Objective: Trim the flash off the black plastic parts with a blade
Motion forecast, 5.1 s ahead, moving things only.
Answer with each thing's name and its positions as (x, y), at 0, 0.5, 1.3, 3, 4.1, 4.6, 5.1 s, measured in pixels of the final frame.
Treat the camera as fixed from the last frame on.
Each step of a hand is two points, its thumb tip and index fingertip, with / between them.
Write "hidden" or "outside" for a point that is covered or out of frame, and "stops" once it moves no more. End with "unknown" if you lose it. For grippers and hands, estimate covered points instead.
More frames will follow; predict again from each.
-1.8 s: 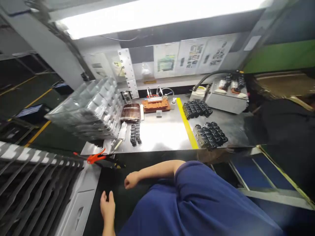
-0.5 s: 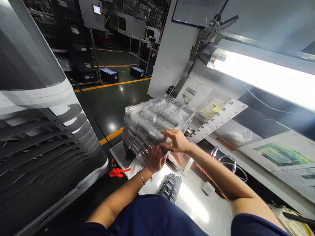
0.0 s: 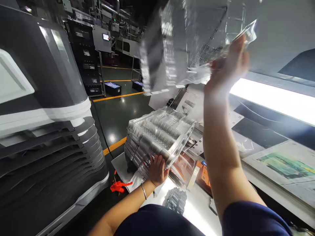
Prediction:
clear plastic tray: (192, 45) (181, 80) (168, 127) hidden hidden hidden hidden
left hand: (167, 170)/(165, 161) (166, 170)/(164, 161) (170, 151)/(170, 149) outside unknown

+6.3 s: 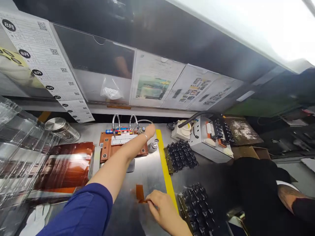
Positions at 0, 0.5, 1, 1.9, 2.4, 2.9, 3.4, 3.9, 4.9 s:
amber film strip: (140, 193) (132, 178) (131, 188) (125, 140) (125, 140) (125, 140) (124, 140) (124, 140) hidden
black plastic part: (77, 232) (77, 232) (77, 232) (77, 232) (77, 232) (77, 232) (77, 232) (96, 209) (127, 142)
right hand: (151, 200)/(146, 202) (140, 185)/(135, 187) (141, 182)/(136, 186) (137, 140)/(138, 141) (137, 141)/(139, 142) (137, 141)/(138, 142) (135, 146)/(137, 149) outside/(99, 203) (142, 137)/(143, 134)

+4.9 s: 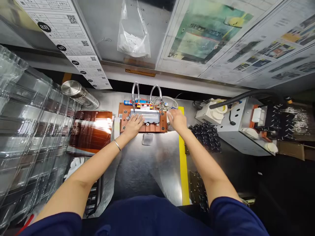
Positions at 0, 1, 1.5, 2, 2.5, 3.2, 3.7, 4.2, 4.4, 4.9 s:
amber film strip: hidden hidden hidden hidden hidden hidden (81, 142) (77, 151) (75, 156) (111, 153)
black plastic part: (146, 118) (145, 116) (144, 126) (136, 173) hidden hidden hidden hidden hidden hidden
left hand: (141, 124)/(146, 121) (137, 118)/(130, 113) (137, 130)/(130, 123) (117, 212)/(123, 220) unknown
right hand: (165, 116)/(165, 111) (171, 105)/(170, 104) (155, 135)/(159, 123) (134, 209)/(126, 199) (105, 215)/(101, 208) (91, 156)/(89, 149) (95, 157)/(89, 150) (72, 167)/(73, 163) (71, 177)/(72, 181) (118, 159)/(123, 159)

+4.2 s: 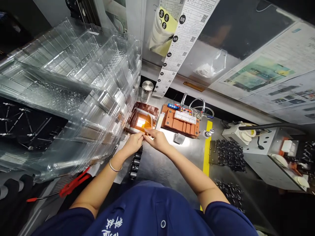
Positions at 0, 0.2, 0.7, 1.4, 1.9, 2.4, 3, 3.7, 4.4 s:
amber film strip: (144, 128) (146, 130) (167, 137) (197, 157) (200, 156) (198, 128) (187, 119) stops
left hand: (144, 137)/(147, 137) (146, 141)/(149, 144) (138, 132)/(139, 134) (153, 128)/(148, 124) (218, 122)/(217, 122) (194, 125)/(188, 129) (177, 116)/(176, 116) (177, 116)/(176, 116) (175, 118)/(174, 119)
right hand: (144, 136)/(143, 134) (148, 141)/(146, 145) (178, 141)/(177, 143) (203, 163)/(198, 162) (204, 162)/(201, 162) (208, 131)/(207, 132) (196, 124)/(198, 126) (196, 124)/(197, 126) (195, 125)/(197, 129)

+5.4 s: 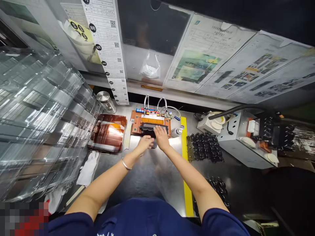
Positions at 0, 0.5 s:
black plastic part: (152, 130) (154, 121)
left hand: (153, 138)/(152, 139) (148, 126)/(152, 124)
right hand: (156, 136)/(153, 129) (174, 121)/(174, 117)

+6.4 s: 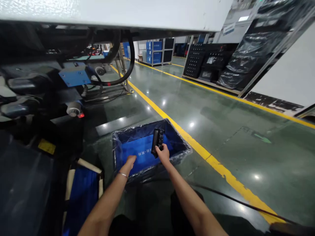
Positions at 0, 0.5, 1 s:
black plastic part: (157, 142) (175, 142) (176, 141)
right hand: (155, 146)/(158, 145) (170, 144)/(174, 144) (172, 144)/(176, 145)

